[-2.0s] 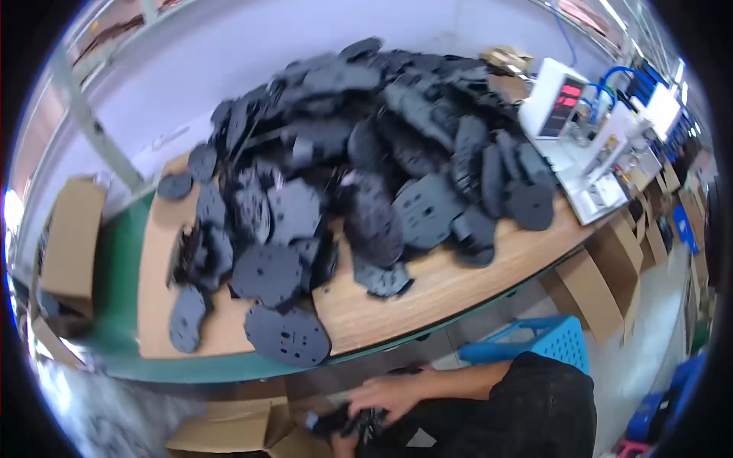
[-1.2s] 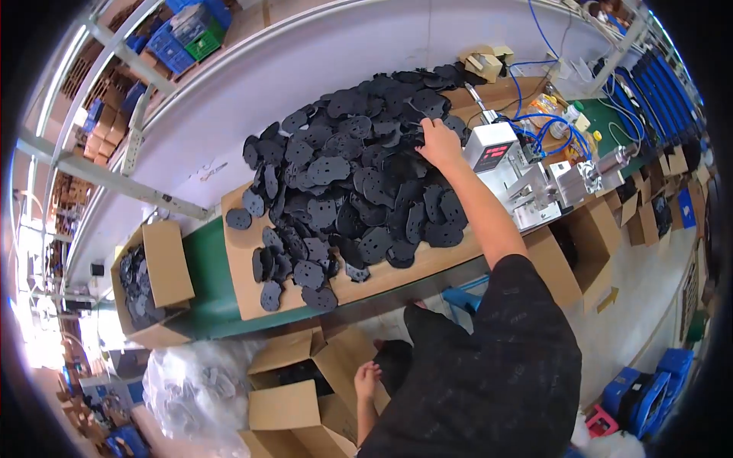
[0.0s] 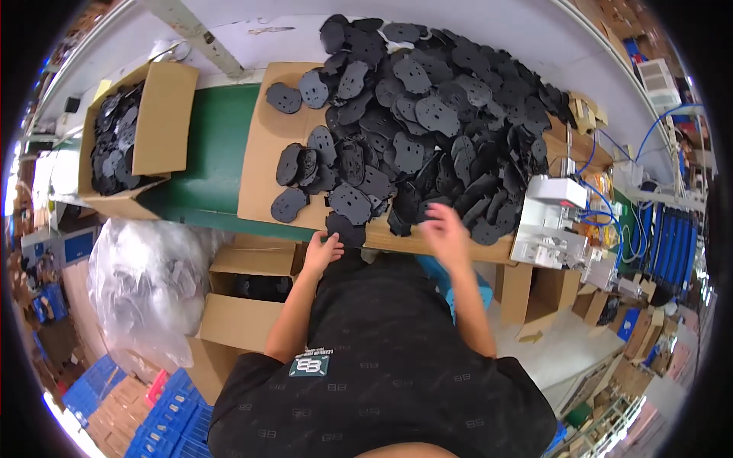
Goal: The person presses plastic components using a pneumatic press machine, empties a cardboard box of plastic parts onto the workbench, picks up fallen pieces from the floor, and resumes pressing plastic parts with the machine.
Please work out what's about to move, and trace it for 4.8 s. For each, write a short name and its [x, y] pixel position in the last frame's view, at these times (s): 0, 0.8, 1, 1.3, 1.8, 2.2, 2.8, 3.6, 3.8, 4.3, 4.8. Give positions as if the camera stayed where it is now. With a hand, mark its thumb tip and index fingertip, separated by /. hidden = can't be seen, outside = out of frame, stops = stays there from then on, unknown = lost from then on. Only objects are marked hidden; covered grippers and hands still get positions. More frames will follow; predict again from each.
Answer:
black plastic plate: [289, 205] [289, 205] [289, 205] [289, 205] [289, 205] [289, 205] [294, 201] [344, 224] [397, 249] [434, 286] [448, 311]
black plastic plate: [289, 164] [289, 164] [289, 164] [289, 164] [263, 164] [276, 183] [372, 225] [406, 249] [388, 252] [426, 292] [445, 316]
black plastic plate: hidden hidden hidden hidden [263, 164] [275, 183] [357, 229] [399, 254] [395, 255] [439, 304] [457, 326]
black plastic plate: [346, 230] [346, 191] [341, 190] [341, 190] [341, 190] [341, 190] [341, 190] hidden hidden hidden hidden
left hand: [335, 233]/[330, 234] [329, 195]/[331, 198] [305, 203]/[291, 178] [309, 191]/[273, 159] [273, 171]/[260, 164] [272, 194]/[267, 184] [305, 216]/[289, 188] [344, 217]/[348, 199] [381, 229]/[394, 223] [444, 278]/[446, 266] [459, 306]/[459, 291]
right hand: [424, 226]/[433, 206] [357, 211]/[368, 200] [360, 216]/[371, 202] [358, 220]/[364, 207] [339, 223]/[343, 211] [327, 222]/[331, 203] [361, 214]/[366, 201] [415, 241]/[411, 220] [411, 257]/[429, 232] [446, 315]/[474, 287] [459, 342]/[474, 316]

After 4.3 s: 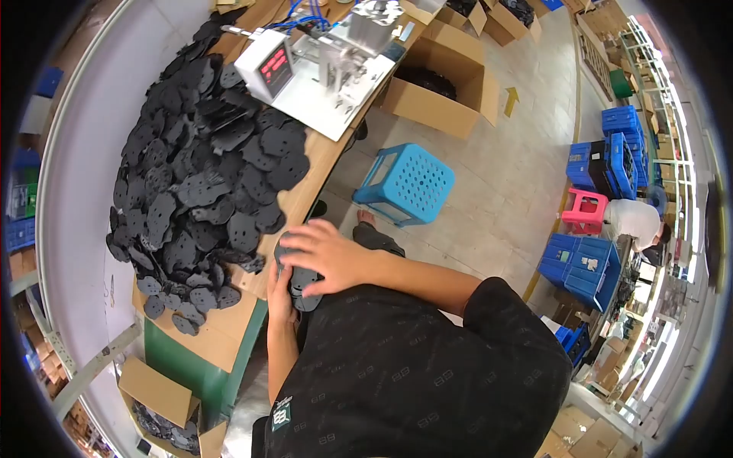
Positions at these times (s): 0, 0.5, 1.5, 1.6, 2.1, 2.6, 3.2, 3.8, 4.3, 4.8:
black plastic plate: [300, 270] [365, 236] [322, 153] [328, 144] [388, 163] [445, 139] [394, 92] [383, 94] stops
black plastic plate: [302, 281] [351, 259] [339, 191] [351, 164] [398, 178] [424, 184] [398, 188] [394, 193] stops
black plastic plate: [304, 286] [354, 264] [339, 195] [351, 167] [399, 181] [427, 184] [400, 189] [396, 194] stops
left hand: [286, 265]/[285, 249] [333, 251]/[322, 239] [320, 196]/[327, 187] [334, 177]/[340, 172] [384, 168]/[392, 167] [427, 187]/[404, 186] [397, 190]/[383, 192] [388, 198]/[377, 197] stops
right hand: [310, 290]/[284, 254] [369, 273]/[345, 244] [355, 150]/[351, 148] [364, 148]/[355, 143] [413, 160]/[396, 163] [439, 134]/[434, 136] [393, 90]/[385, 90] [393, 98]/[379, 97] stops

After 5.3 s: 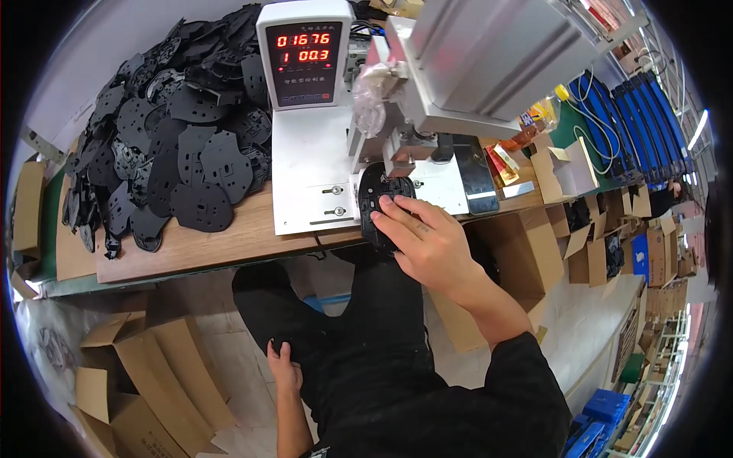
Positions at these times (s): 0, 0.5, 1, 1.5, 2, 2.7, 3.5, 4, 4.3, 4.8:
black plastic plate: [386, 204] [513, 275] hidden hidden hidden hidden hidden hidden hidden hidden
black plastic plate: [300, 355] [347, 300] [380, 285] [391, 289] [390, 282] [388, 207] stops
black plastic plate: [300, 358] [344, 304] [375, 291] [388, 294] [297, 314] [302, 321] [302, 317] [298, 314] [303, 315] [329, 323]
left hand: [287, 342]/[278, 331] [328, 297]/[309, 269] [359, 294]/[325, 265] [374, 283]/[362, 263] [303, 319]/[287, 292] [295, 314]/[287, 304] [293, 316]/[285, 302] [292, 315]/[281, 303] [299, 319]/[288, 308] [330, 327]/[327, 321]
right hand: [403, 243]/[378, 215] [500, 290]/[520, 268] [401, 294]/[399, 261] [417, 316]/[423, 262] [396, 311]/[390, 291] [395, 239]/[380, 214] stops

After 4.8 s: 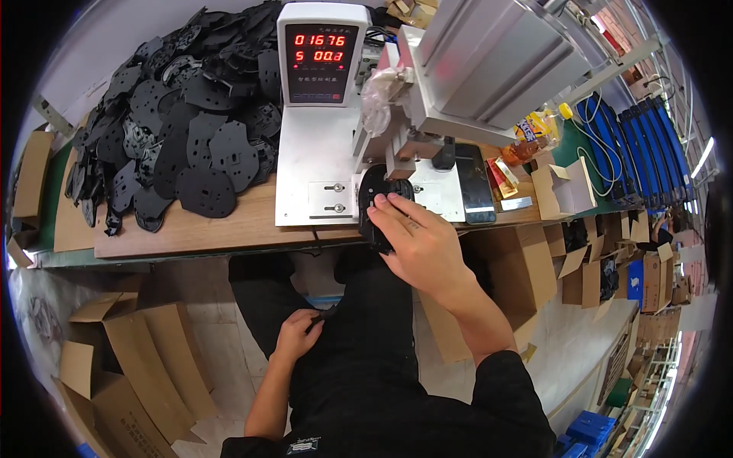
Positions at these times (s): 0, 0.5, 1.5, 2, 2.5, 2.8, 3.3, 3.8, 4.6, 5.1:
black plastic plate: [385, 207] [413, 223] hidden hidden hidden hidden hidden hidden hidden hidden
black plastic plate: [320, 319] [348, 262] [389, 209] [386, 210] [387, 210] [388, 200] [386, 206] [401, 245] hidden hidden
black plastic plate: [206, 192] [206, 192] [206, 192] [206, 192] [206, 192] [206, 192] [206, 192] [205, 190] [387, 206] [387, 207]
left hand: [320, 323]/[317, 317] [330, 277]/[341, 266] [367, 221]/[390, 213] [361, 221]/[389, 213] [356, 219]/[391, 211] [361, 226]/[385, 213] [231, 200]/[216, 198] [200, 195]/[178, 217] [369, 227]/[384, 214] [358, 230]/[383, 213]
right hand: [388, 243]/[376, 213] [413, 245]/[416, 218] [449, 397]/[447, 378] [415, 424]/[411, 392] outside/[378, 455] [381, 301]/[385, 246] [410, 237]/[398, 212] [416, 272]/[417, 240] [450, 282]/[454, 260] [394, 260]/[391, 215]

